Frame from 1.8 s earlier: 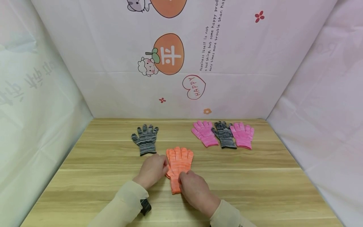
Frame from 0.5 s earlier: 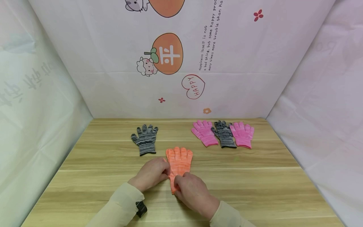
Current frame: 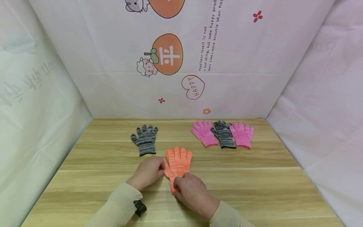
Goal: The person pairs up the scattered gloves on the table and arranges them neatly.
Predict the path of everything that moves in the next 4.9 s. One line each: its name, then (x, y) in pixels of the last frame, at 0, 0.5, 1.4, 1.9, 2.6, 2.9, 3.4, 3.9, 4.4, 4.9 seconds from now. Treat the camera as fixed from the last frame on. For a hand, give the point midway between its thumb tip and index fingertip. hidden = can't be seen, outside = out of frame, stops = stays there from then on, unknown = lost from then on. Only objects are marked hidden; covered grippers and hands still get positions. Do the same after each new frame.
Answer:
left hand: (168, 171) (169, 168) (165, 160) (165, 160) (166, 166) (168, 171) (168, 172) (170, 172) stops

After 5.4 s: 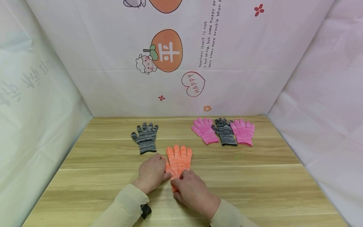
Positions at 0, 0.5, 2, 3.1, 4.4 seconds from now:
left hand: (171, 173) (171, 172) (184, 188) stops
right hand: (180, 193) (179, 192) (189, 186) (177, 149) (176, 148)

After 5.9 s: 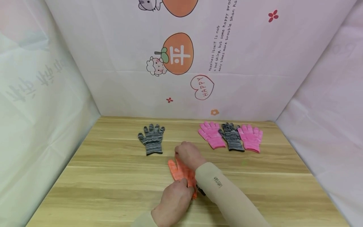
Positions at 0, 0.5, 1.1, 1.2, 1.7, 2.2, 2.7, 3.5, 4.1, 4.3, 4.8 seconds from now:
right hand: (181, 156) (181, 155) (190, 152) (189, 152) (189, 150) (188, 152) (187, 155) (189, 150) (195, 152) stops

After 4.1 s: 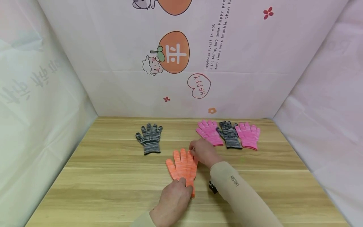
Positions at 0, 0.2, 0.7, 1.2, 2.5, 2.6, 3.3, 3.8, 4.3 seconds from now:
right hand: (193, 151) (193, 151) (195, 152) (196, 151) (192, 156) (192, 157) (200, 154) stops

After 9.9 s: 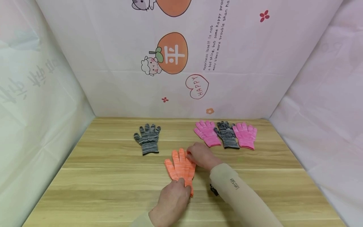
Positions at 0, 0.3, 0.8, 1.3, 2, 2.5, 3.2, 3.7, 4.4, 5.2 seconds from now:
right hand: (192, 157) (191, 158) (190, 152) (191, 152) (183, 153) (171, 162) (170, 160) (170, 161) (172, 169) (172, 169)

